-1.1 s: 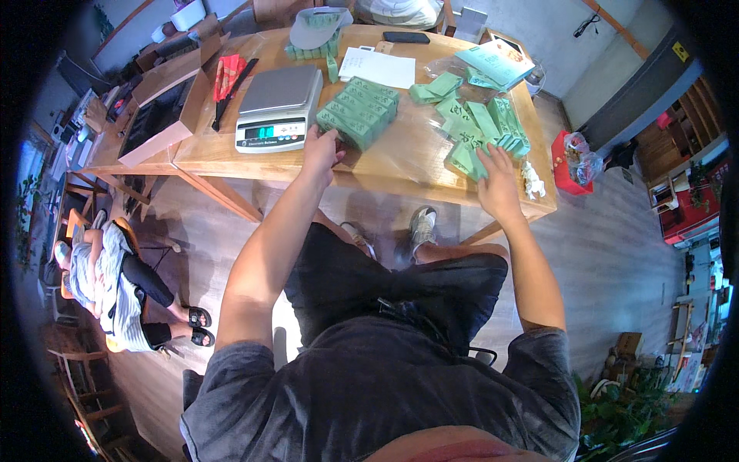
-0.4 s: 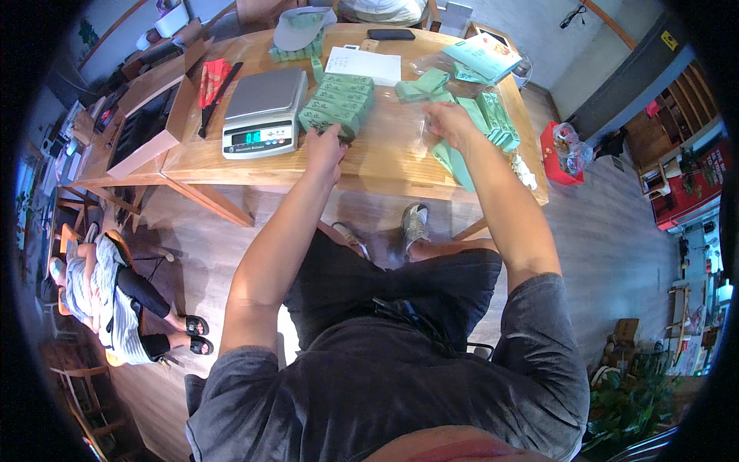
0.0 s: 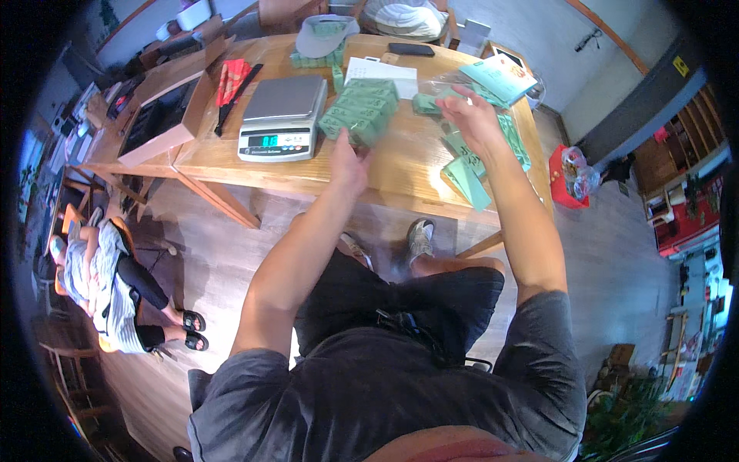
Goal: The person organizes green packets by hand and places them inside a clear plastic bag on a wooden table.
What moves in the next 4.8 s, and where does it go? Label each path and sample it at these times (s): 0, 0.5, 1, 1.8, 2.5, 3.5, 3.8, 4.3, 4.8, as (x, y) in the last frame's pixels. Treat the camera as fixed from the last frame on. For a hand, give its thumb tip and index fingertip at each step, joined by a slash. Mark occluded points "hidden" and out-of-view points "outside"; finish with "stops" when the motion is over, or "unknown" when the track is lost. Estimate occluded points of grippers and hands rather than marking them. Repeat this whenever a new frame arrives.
stack of green packets: (360, 111) (384, 124) (411, 202) (409, 195) (400, 193) (436, 231) (407, 311) (387, 333) (386, 336)
clear plastic bag: (441, 102) (447, 160) (465, 243) (469, 236) (465, 236) (497, 262) (469, 321) (441, 339) (439, 344)
left hand: (344, 127)/(353, 126) (321, 139)/(368, 113) (341, 207)/(398, 188) (347, 207)/(403, 182) (337, 211)/(397, 181) (368, 215)/(411, 197) (353, 244)/(397, 209) (356, 274)/(384, 246) (370, 283)/(393, 256)
right hand: (449, 100)/(450, 87) (501, 262)/(497, 226) (456, 267)/(467, 211) (444, 282)/(436, 269) (446, 256)/(455, 185) (481, 277)/(497, 214) (458, 339)/(465, 286) (418, 352)/(408, 305) (427, 347)/(417, 298)

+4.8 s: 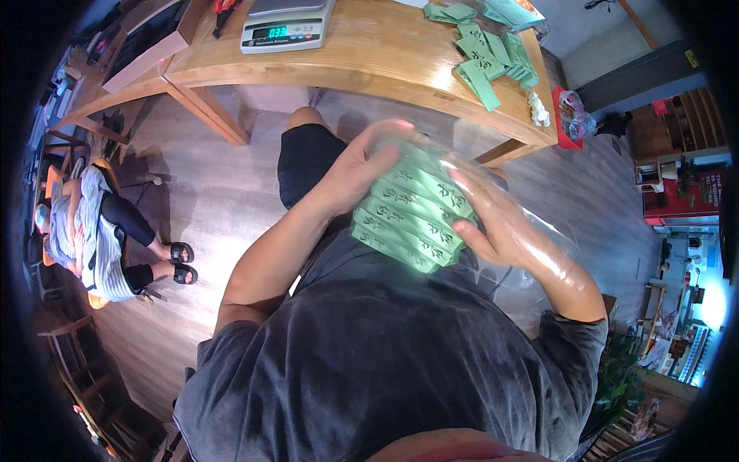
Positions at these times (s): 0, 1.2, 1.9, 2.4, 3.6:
left hand: (397, 145)/(414, 129) (384, 134)/(398, 129) (387, 138)/(398, 128) (380, 134)/(390, 125) (387, 146)/(397, 133)
right hand: (454, 224)/(449, 162) (467, 255)/(473, 247) (452, 261)/(448, 247) (462, 231)/(465, 161) (472, 226)/(463, 166)

